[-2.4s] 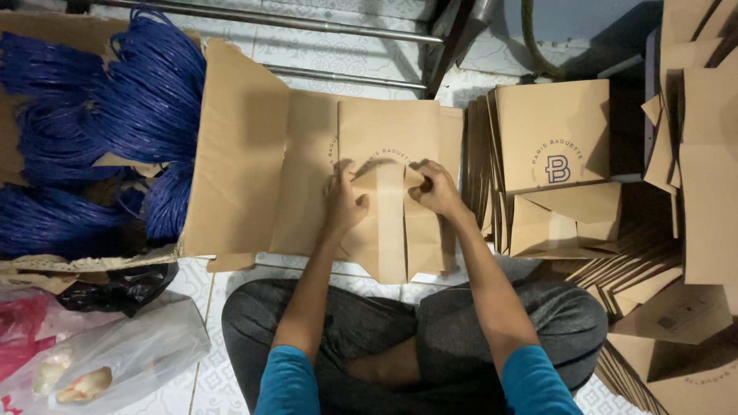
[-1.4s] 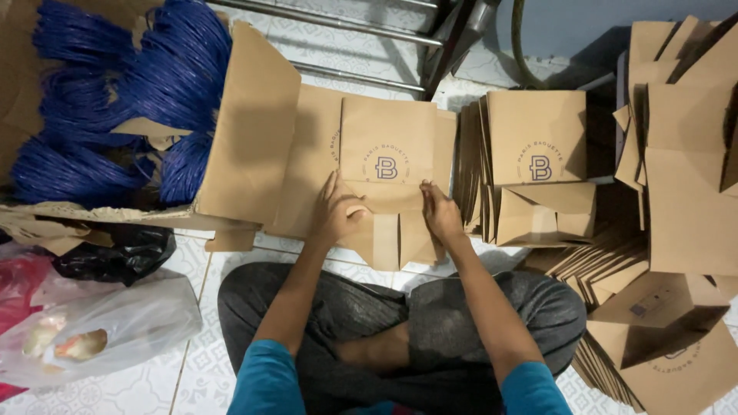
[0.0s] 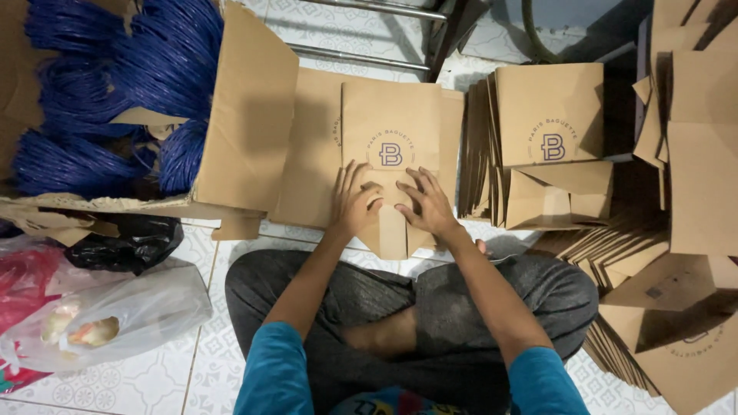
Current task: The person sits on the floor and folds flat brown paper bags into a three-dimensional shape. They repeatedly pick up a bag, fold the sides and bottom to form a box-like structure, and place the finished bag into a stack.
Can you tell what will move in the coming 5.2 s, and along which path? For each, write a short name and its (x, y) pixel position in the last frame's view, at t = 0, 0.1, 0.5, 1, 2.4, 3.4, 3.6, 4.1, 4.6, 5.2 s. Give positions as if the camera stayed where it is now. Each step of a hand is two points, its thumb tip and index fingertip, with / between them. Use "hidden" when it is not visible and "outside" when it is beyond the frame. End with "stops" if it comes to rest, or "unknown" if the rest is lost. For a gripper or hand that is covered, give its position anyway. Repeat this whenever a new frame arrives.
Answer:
brown paper bag with folded bottom: (391, 164) (392, 165) (393, 168) (393, 158) (396, 154) outside (548, 133) (548, 147) stops
left hand: (383, 203)/(378, 193) (386, 215)/(380, 200) (371, 249)/(371, 220) (369, 211)/(375, 196) (379, 188)/(367, 175) (565, 210)/(545, 188) (494, 191)/(491, 158) (540, 241)/(521, 165) (513, 226)/(519, 174) (513, 232)/(513, 184)
right hand: (396, 206)/(396, 183) (394, 226)/(397, 187) (419, 253)/(414, 216) (405, 225)/(413, 181) (405, 197)/(439, 170) (678, 241)/(714, 175) (566, 195)/(614, 156) (554, 192)/(573, 186) (561, 225)/(579, 185) (551, 233)/(571, 193)

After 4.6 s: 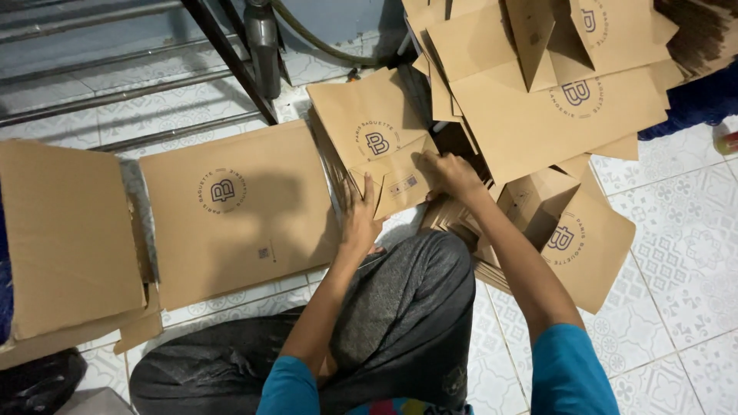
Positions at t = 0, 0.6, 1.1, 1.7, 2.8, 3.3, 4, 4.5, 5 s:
brown paper bag with folded bottom: (375, 142) (379, 143) (383, 143) (399, 147) (373, 120) (365, 124) (360, 142) (336, 201) (336, 201)
left hand: (388, 219)/(367, 175) (388, 225)/(366, 185) (378, 226)/(363, 178) (396, 206)/(364, 190) (385, 187)/(384, 166) (382, 191)/(345, 151) (384, 181)/(369, 155) (315, 260)/(308, 234) (235, 284)/(182, 253)
right hand: (431, 200)/(427, 161) (429, 209)/(427, 170) (419, 206)/(420, 171) (387, 196)/(418, 169) (391, 171)/(384, 151) (393, 171)/(406, 143) (390, 173)/(390, 160) (341, 250)/(336, 249) (321, 247)/(323, 245)

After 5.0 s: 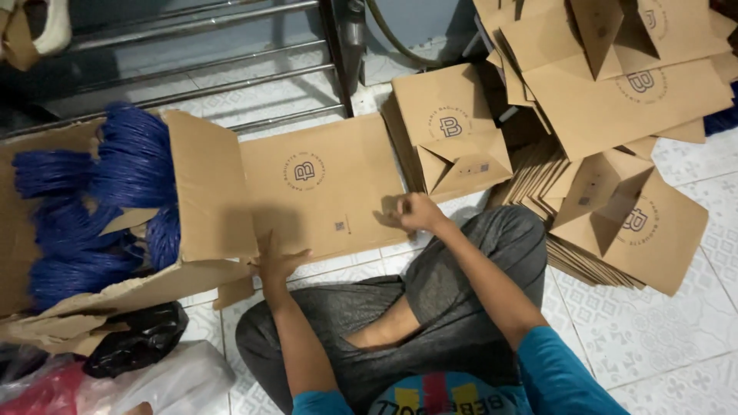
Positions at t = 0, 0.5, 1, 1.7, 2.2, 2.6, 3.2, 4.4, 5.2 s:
brown paper bag with logo: (321, 189) (323, 187) (323, 191) (335, 170) (351, 152) (360, 166) (353, 155) (355, 162) (363, 166)
left hand: (316, 250)/(267, 222) (281, 240)/(260, 231) (273, 246)/(255, 238) (263, 233)/(247, 226) (284, 228)/(268, 213) (290, 228)/(262, 212) (274, 247)/(245, 229) (365, 221)/(352, 212) (353, 225)/(360, 219)
right hand: (394, 219)/(395, 217) (381, 219)/(391, 194) (385, 207)/(393, 184) (412, 195)/(417, 201) (456, 176)/(458, 190) (453, 180)/(452, 176) (464, 196)/(478, 182) (373, 208)/(367, 202) (455, 187)/(444, 184)

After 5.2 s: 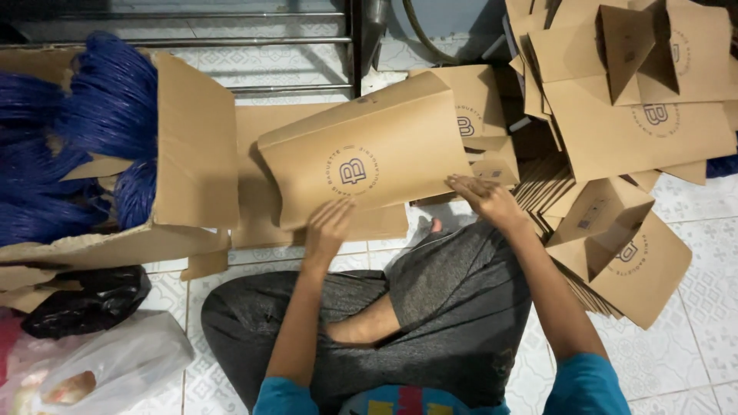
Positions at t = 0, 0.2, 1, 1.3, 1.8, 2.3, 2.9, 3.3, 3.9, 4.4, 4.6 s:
brown paper bag with logo: (369, 152) (364, 145) (406, 86) (350, 141) (347, 171) (376, 128) (386, 141) (383, 165) (403, 157) (409, 144) (407, 134)
left hand: (349, 212)/(357, 207) (295, 212)/(301, 209) (350, 219)/(333, 206) (364, 191)/(351, 190) (328, 216)/(321, 193) (331, 198)/(293, 184) (374, 213)/(378, 203) (375, 204)/(376, 199) (349, 212)/(351, 209) (308, 205)/(315, 201) (291, 206)/(236, 190)
right hand: (461, 189)/(449, 185) (459, 188)/(443, 185) (477, 113)/(467, 105) (368, 257)/(364, 244) (417, 145)/(411, 144) (411, 160)/(425, 106) (397, 167)/(393, 168) (389, 204)/(399, 207) (501, 163)/(493, 164) (427, 188)/(425, 183) (449, 148)/(448, 146)

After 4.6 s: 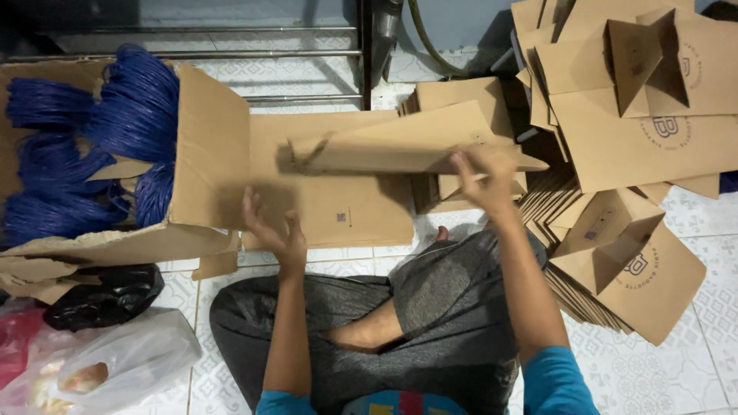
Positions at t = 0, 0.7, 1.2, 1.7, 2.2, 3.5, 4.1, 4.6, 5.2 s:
brown paper bag with logo: (409, 143) (360, 193) (349, 168) (355, 174) (330, 177) (326, 199) (365, 174) (362, 121) (357, 128)
left hand: (296, 212)/(244, 197) (313, 225)/(338, 219) (327, 191)/(303, 185) (303, 180)/(298, 176) (328, 158)/(320, 147) (336, 224)/(328, 197) (365, 240)/(362, 230) (383, 222)/(369, 197) (352, 207)/(340, 168)
right hand: (450, 156)/(449, 154) (426, 174)/(417, 168) (399, 181)/(419, 155) (388, 182)/(393, 174) (326, 212)/(331, 223) (336, 177)/(329, 150) (370, 146)/(369, 128) (364, 150)/(393, 104) (377, 183)/(388, 170)

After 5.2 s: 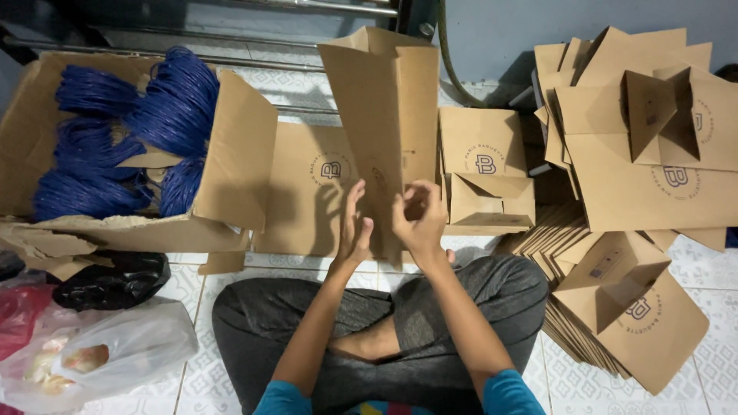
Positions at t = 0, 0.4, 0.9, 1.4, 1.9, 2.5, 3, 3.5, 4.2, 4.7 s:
brown paper bag with logo: (383, 144) (394, 155) (438, 168) (429, 177) (416, 163) (437, 179) (436, 159) (452, 167) (464, 160) (458, 156)
left hand: (369, 217)/(361, 180) (386, 196)/(367, 169) (467, 235)/(459, 159) (437, 233)/(432, 216) (417, 228)/(400, 210) (405, 220)/(396, 200) (416, 211)/(406, 188) (427, 222)/(425, 191) (435, 216)/(434, 208) (436, 225)/(432, 222)
right hand: (395, 198)/(407, 187) (383, 243)/(388, 243) (451, 187)/(486, 161) (468, 232)/(467, 219) (440, 239)/(439, 229) (473, 235)/(487, 221) (466, 213)/(471, 198) (462, 234)/(476, 194) (470, 221)/(466, 209) (437, 229)/(447, 228)

